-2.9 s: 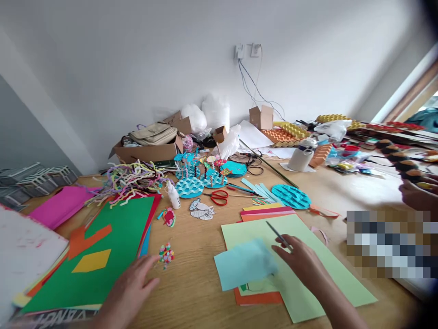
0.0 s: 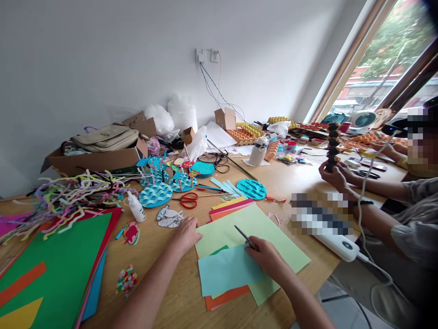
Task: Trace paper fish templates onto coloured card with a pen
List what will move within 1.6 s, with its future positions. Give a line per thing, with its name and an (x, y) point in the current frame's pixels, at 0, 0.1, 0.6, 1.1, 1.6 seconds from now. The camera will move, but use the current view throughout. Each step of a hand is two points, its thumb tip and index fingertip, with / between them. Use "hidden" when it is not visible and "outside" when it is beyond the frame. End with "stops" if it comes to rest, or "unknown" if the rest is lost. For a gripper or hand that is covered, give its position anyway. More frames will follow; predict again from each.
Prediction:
light blue card piece: (230, 270) (230, 269) (230, 269) (227, 264) (222, 257)
grey pen: (246, 238) (246, 237) (248, 238) (243, 232) (239, 225)
stack of coloured card with pale green top sheet: (257, 242) (257, 242) (257, 241) (251, 235) (247, 234)
right hand: (249, 249)/(250, 253) (249, 249)/(249, 252) (249, 250)/(249, 252) (245, 244)/(248, 247) (241, 237)/(242, 240)

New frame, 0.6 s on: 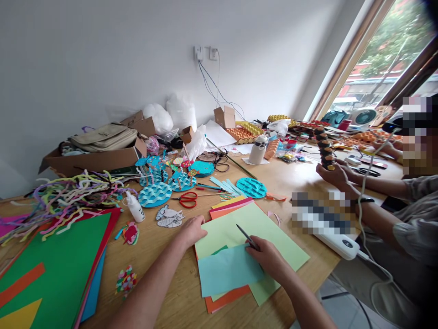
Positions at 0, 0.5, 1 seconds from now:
light blue card piece: (230, 269) (227, 263) (221, 256)
grey pen: (247, 237) (242, 231) (239, 224)
stack of coloured card with pale green top sheet: (257, 240) (251, 234) (246, 233)
right hand: (249, 249)/(249, 251) (245, 243)/(248, 246) (240, 236)/(241, 239)

